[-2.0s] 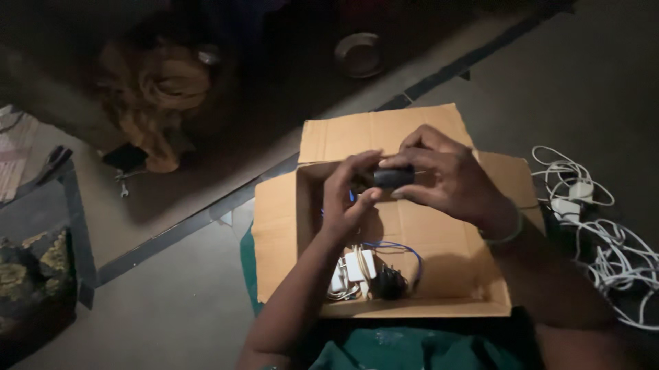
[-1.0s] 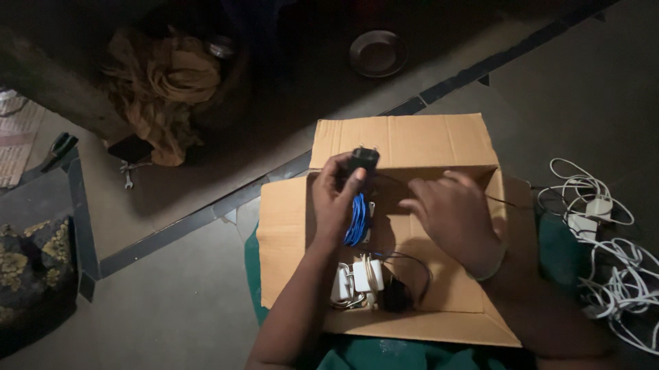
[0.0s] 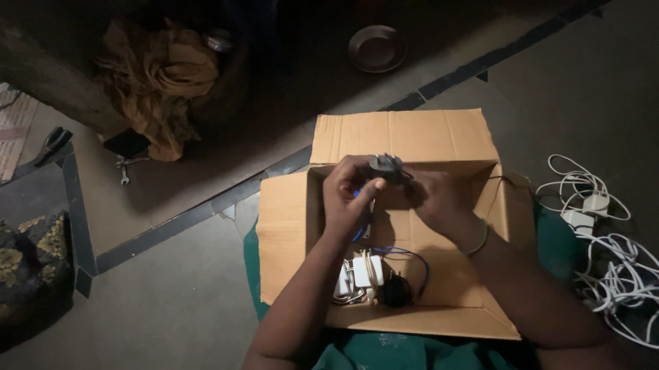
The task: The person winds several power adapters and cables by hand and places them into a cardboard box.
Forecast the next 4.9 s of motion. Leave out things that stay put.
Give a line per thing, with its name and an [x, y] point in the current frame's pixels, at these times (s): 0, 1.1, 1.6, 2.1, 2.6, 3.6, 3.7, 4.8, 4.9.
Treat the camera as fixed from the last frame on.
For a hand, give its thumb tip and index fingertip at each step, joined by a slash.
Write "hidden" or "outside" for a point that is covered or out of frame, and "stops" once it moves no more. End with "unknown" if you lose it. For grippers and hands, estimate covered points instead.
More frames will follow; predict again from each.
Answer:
black charger with cable: [385, 170] [410, 189] [400, 180] [379, 161] [392, 167] [376, 161] [364, 152] [420, 205] [416, 199]
left hand: [385, 181]/[377, 166] [400, 200]/[399, 179] [391, 193]/[389, 175] [374, 168]/[365, 149] [380, 182]/[385, 158] [372, 175]/[366, 157] [361, 167]/[355, 150] [411, 213]/[412, 191] [404, 208]/[406, 186]
right hand: [405, 187]/[399, 179] [427, 167]/[443, 165] [401, 184]/[397, 174] [389, 212]/[391, 210] [412, 203]/[431, 198] [384, 207]/[384, 200] [386, 216]/[389, 210] [429, 167]/[430, 174] [420, 168]/[418, 176]

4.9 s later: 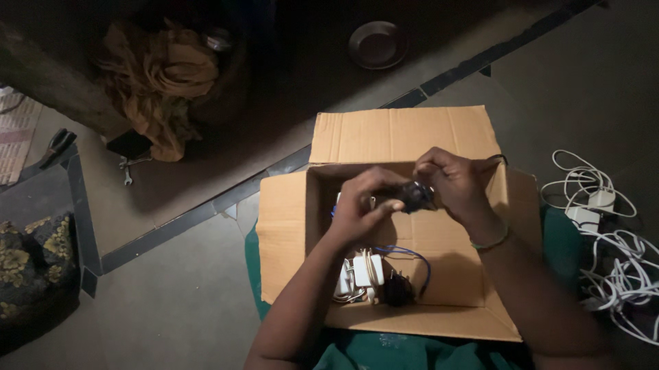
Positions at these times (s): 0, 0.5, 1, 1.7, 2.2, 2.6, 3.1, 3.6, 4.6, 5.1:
black charger with cable: [415, 196] [350, 149] [393, 167] [416, 193] [368, 152] [383, 158] [415, 192] [377, 171] [391, 174] [396, 170]
left hand: [403, 206]/[404, 183] [348, 163]/[341, 146] [386, 179]/[380, 161] [405, 201]/[404, 181] [363, 167]/[354, 151] [373, 175]/[373, 155] [404, 201]/[408, 180] [359, 179]/[373, 160] [376, 176]/[382, 158] [385, 174]/[381, 157]
right hand: [419, 164]/[417, 173] [393, 200]/[399, 195] [415, 192]/[424, 192] [419, 161]/[414, 167] [390, 217]/[383, 205] [418, 197]/[433, 195] [440, 156]/[446, 158] [420, 199]/[411, 185] [413, 189]/[416, 182] [432, 165]/[425, 141]

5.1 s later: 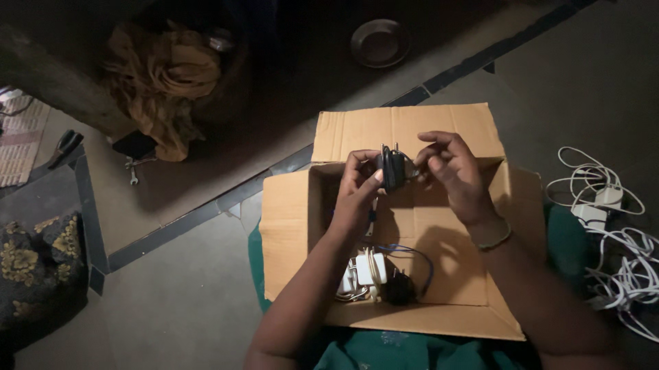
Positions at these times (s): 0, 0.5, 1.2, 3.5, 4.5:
black charger with cable: [393, 169] [409, 189] [437, 290] [434, 277] [434, 277]
white charger with cable: [609, 196] [609, 196] [609, 196] outside [257, 159]
left hand: [383, 173]/[380, 155] [412, 200]/[390, 156] [372, 167]/[365, 160] [395, 184]/[392, 159] [253, 166]/[263, 145]
right hand: [431, 163]/[423, 139] [412, 192]/[404, 166] [415, 286]/[408, 258] [618, 122]/outside [466, 133]/[464, 143]

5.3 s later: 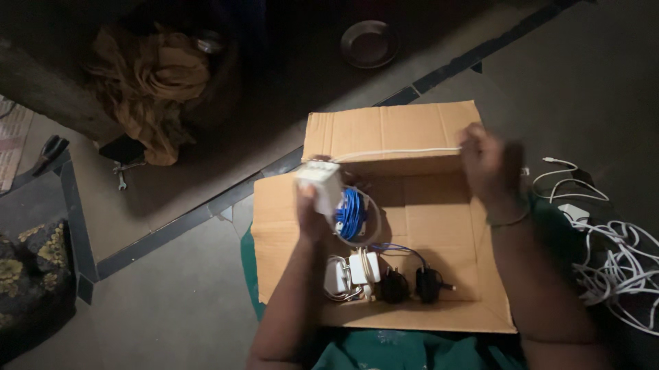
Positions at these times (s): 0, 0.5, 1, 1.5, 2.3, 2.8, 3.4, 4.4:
white charger with cable: [320, 186] [412, 219] [376, 192] [400, 215] [345, 184] [363, 181] [312, 165] [336, 149]
left hand: [315, 190]/[326, 163] [420, 228]/[409, 193] [383, 200]/[375, 185] [404, 223]/[397, 201] [345, 186]/[335, 132] [365, 170]/[356, 149] [301, 174]/[310, 150] [343, 157]/[334, 138]
right hand: [463, 129]/[460, 152] [412, 170]/[425, 177] [478, 123]/[482, 151] [414, 176]/[429, 181] [431, 155]/[440, 165] [392, 197]/[400, 178] [398, 212]/[400, 216] [423, 189]/[429, 187]

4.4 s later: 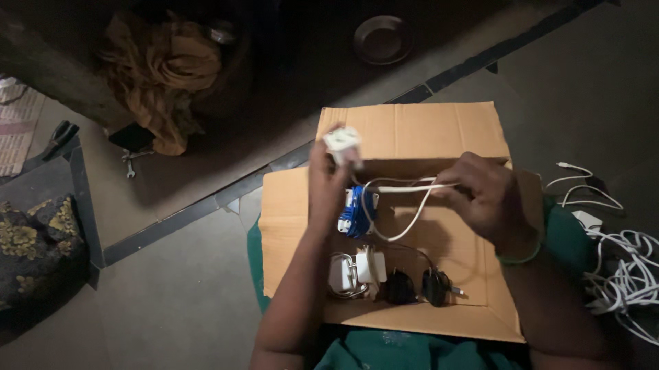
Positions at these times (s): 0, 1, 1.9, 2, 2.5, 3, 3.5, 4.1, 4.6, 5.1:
white charger with cable: [344, 147] [412, 194] [356, 149] [356, 147] [408, 183] [424, 192] [386, 163] [377, 150] [420, 184] [411, 177]
left hand: [350, 155]/[342, 136] [401, 209]/[406, 176] [362, 163]/[343, 142] [363, 163]/[345, 141] [402, 200]/[394, 167] [415, 209]/[416, 175] [383, 182]/[377, 149] [376, 166]/[364, 140] [409, 201]/[408, 166] [401, 200]/[401, 163]
right hand: [431, 190]/[437, 187] [429, 165]/[426, 165] [389, 239]/[399, 234] [394, 235]/[402, 228] [450, 164]/[452, 170] [447, 155]/[449, 160] [404, 183]/[391, 184] [414, 214]/[418, 212] [455, 158]/[458, 164] [416, 170]/[409, 165]

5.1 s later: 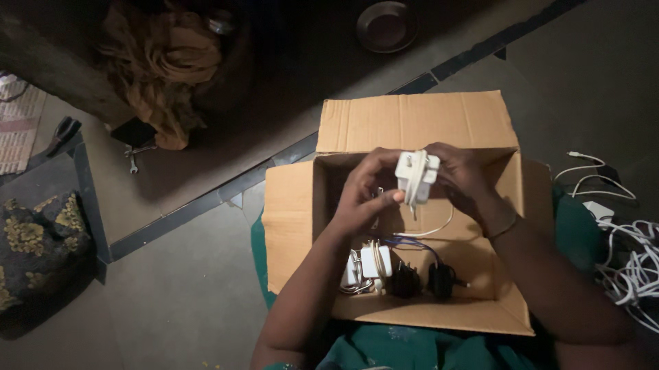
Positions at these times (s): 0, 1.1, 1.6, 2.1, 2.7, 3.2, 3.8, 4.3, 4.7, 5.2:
white charger with cable: [416, 174] [420, 174] [429, 193] [375, 148] [368, 139] [353, 135] [371, 142] [374, 143] [370, 144] [375, 147]
left hand: [406, 197]/[406, 159] [410, 190]/[412, 154] [414, 209]/[423, 174] [373, 168]/[365, 133] [370, 155]/[354, 131] [353, 147]/[346, 131] [370, 153]/[359, 139] [374, 157]/[360, 142] [369, 155]/[363, 148] [371, 156]/[363, 142]
right hand: [421, 166]/[414, 161] [444, 176]/[471, 165] [450, 162]/[454, 160] [407, 196]/[410, 189] [414, 190]/[419, 185] [416, 188]/[404, 172] [413, 178]/[411, 175] [403, 181]/[398, 182] [404, 173]/[408, 180] [440, 157]/[435, 152]

